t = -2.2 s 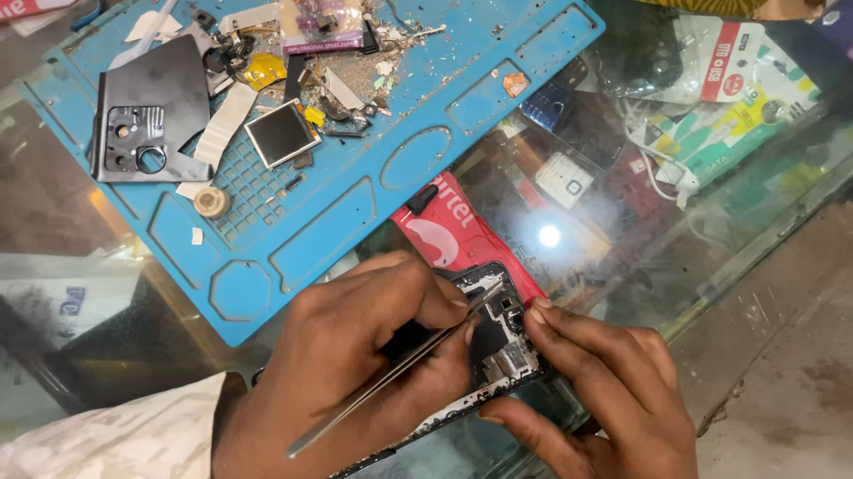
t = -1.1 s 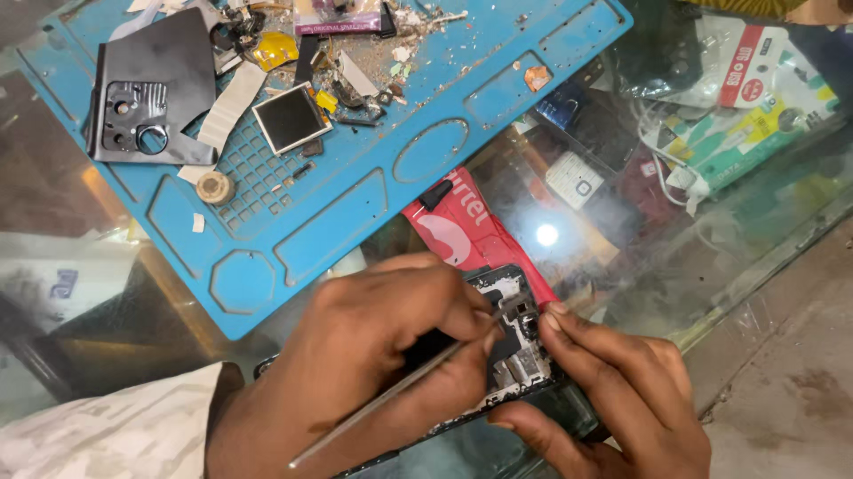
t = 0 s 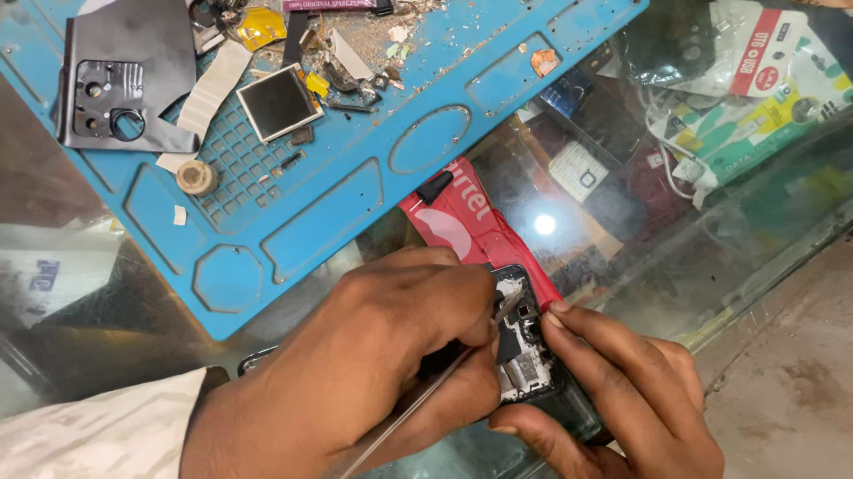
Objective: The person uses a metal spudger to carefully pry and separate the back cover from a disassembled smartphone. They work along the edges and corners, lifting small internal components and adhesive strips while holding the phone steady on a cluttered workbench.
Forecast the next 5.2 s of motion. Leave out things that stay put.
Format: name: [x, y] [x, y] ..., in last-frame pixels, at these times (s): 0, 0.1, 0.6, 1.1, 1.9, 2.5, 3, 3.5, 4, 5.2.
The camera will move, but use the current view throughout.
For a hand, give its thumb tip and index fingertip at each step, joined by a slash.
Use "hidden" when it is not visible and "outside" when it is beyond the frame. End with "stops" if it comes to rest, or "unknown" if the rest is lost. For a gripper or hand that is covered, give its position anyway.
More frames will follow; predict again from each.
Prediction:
metal tweezers: [429, 391] [426, 391] [421, 387] [426, 385] [429, 382] [431, 386] [440, 388] [449, 390] [471, 388] [440, 422]
disassembled smartphone frame: [514, 338] [514, 338] [512, 338] [510, 338] [514, 339] [512, 339] [518, 336] [511, 336] [505, 343] [483, 330]
left hand: [491, 387]/[459, 368] [502, 395]/[461, 368] [483, 383]/[460, 357] [487, 381]/[464, 361] [485, 377]/[466, 355] [486, 381]/[471, 353] [500, 404]/[483, 363] [505, 393]/[487, 360] [503, 390]/[500, 352] [477, 406]/[457, 376]
right hand: [497, 420]/[555, 325] [497, 421]/[556, 325] [500, 421]/[558, 325] [502, 424]/[555, 327] [502, 422]/[559, 325] [498, 423]/[557, 328] [502, 421]/[554, 329] [502, 413]/[554, 335] [512, 395]/[541, 360] [535, 376]/[568, 348]

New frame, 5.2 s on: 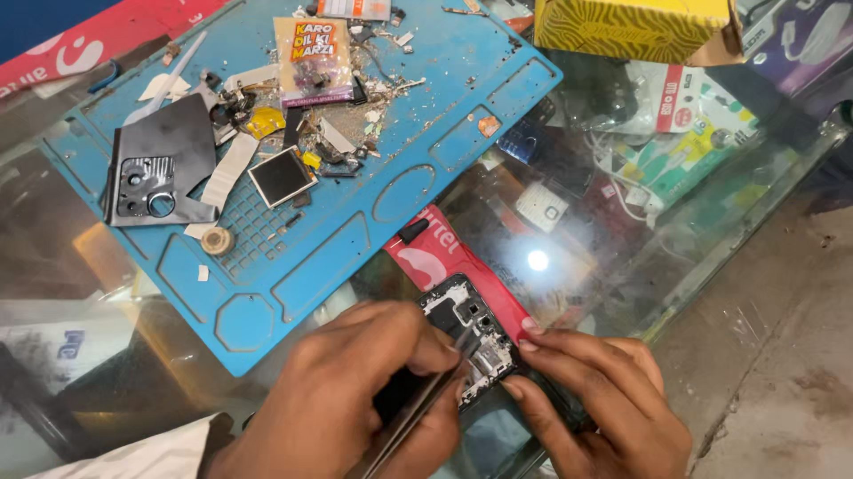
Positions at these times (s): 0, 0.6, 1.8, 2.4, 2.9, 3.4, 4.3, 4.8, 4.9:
metal tweezers: [420, 407] [408, 411] [404, 391] [405, 387] [417, 397] [405, 388] [408, 398] [407, 401] [413, 411]
left hand: [450, 393]/[431, 367] [456, 400]/[447, 380] [441, 391]/[426, 374] [447, 382]/[426, 357] [450, 402]/[422, 385] [451, 382]/[423, 367] [454, 389]/[432, 377] [455, 395]/[428, 382] [450, 421]/[432, 401]

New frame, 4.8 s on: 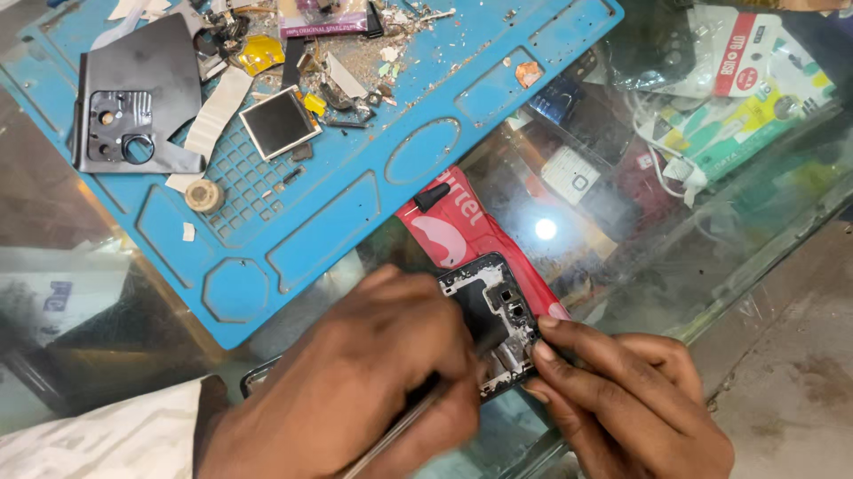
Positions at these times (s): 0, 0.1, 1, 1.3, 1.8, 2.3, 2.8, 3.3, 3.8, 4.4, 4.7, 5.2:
metal tweezers: [420, 410] [426, 420] [437, 411] [428, 409] [439, 413] [431, 404] [445, 420] [438, 406] stops
left hand: [476, 405]/[445, 389] [468, 433]/[449, 412] [471, 416]/[448, 394] [486, 414]/[460, 392] [469, 420]/[449, 401] [470, 405]/[452, 386] [497, 412]/[485, 384] [466, 418]/[442, 401] [469, 417]/[446, 400] [468, 419]/[440, 399] [470, 426]/[453, 398] [476, 413]/[454, 394]

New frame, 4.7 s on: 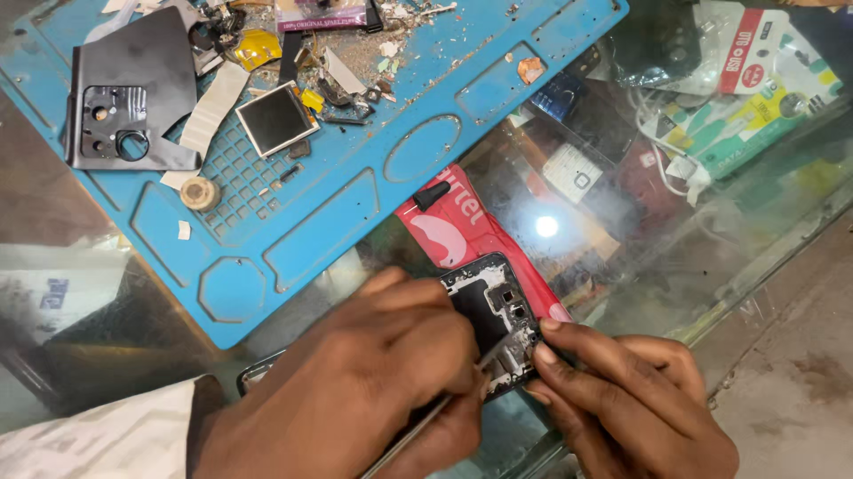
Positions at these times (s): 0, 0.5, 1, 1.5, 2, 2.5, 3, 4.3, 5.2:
metal tweezers: [437, 408] [436, 407] [427, 404] [440, 421] [423, 397] [433, 404] [432, 401] [454, 410] [451, 404]
disassembled smartphone frame: [489, 322] [488, 320] [488, 322] [487, 319] [491, 325] [492, 321] [494, 320] [510, 314] [518, 310]
left hand: [467, 425]/[450, 397] [472, 413]/[450, 393] [467, 411]/[448, 392] [476, 420]/[458, 397] [476, 396]/[453, 371] [474, 398]/[461, 371] [475, 400]/[465, 374] [516, 390]/[478, 376] [516, 362]/[488, 345]

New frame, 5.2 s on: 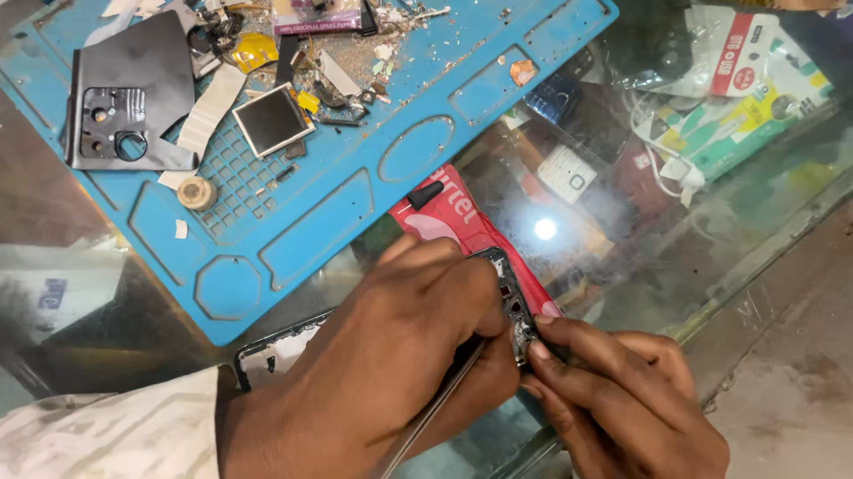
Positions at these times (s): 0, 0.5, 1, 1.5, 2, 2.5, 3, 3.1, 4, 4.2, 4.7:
metal tweezers: [440, 400] [449, 407] [427, 404] [433, 406] [422, 414] [420, 404] [418, 407] [442, 422] [437, 408] [431, 412] [417, 391]
disassembled smartphone frame: [510, 309] [512, 310] [487, 311] [494, 311] stops
left hand: [505, 360]/[476, 342] [507, 367]/[485, 355] [490, 392]/[464, 371] [494, 397]/[467, 381] [475, 398]/[457, 386] [491, 378]/[469, 360] [481, 389]/[461, 370] [479, 402]/[464, 389] [484, 405]/[472, 380] [487, 404]/[472, 381] [478, 371]/[463, 354]

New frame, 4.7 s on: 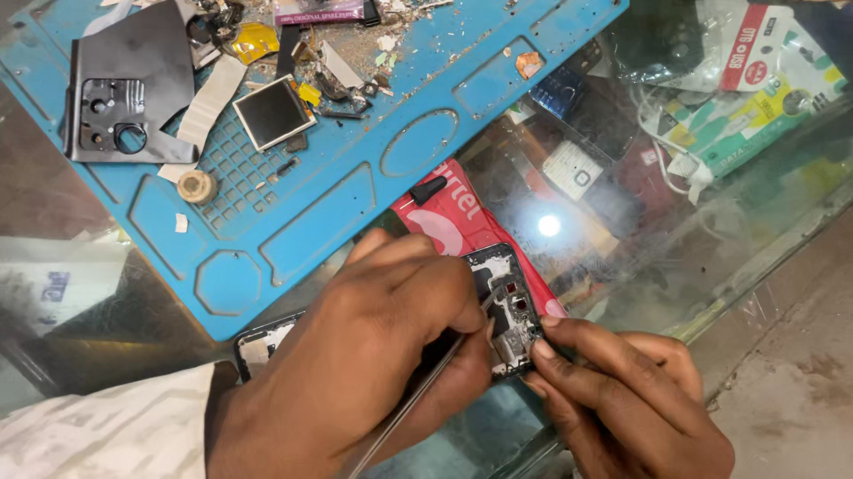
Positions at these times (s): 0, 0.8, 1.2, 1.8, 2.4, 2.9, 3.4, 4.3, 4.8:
metal tweezers: [422, 390] [425, 397] [430, 406] [334, 344] [219, 448] [334, 451] outside outside outside
disassembled smartphone frame: [501, 310] [499, 311] [500, 312] [427, 345] [370, 371] [508, 398] [450, 424] [437, 434] [457, 369]
left hand: [484, 370]/[469, 353] [487, 379]/[464, 362] [492, 398]/[478, 381] [374, 474]/[358, 331] [322, 354]/[345, 319] [365, 458]/[392, 417] outside [261, 419]/[268, 364] [214, 431]/[244, 333]
right hand: [531, 380]/[543, 353] [529, 382]/[541, 352] [530, 383]/[542, 352] [547, 396]/[559, 358] [590, 392]/[606, 375] [613, 402]/[598, 375] [587, 474]/[577, 429] [653, 379]/[689, 262] [584, 381]/[580, 219]

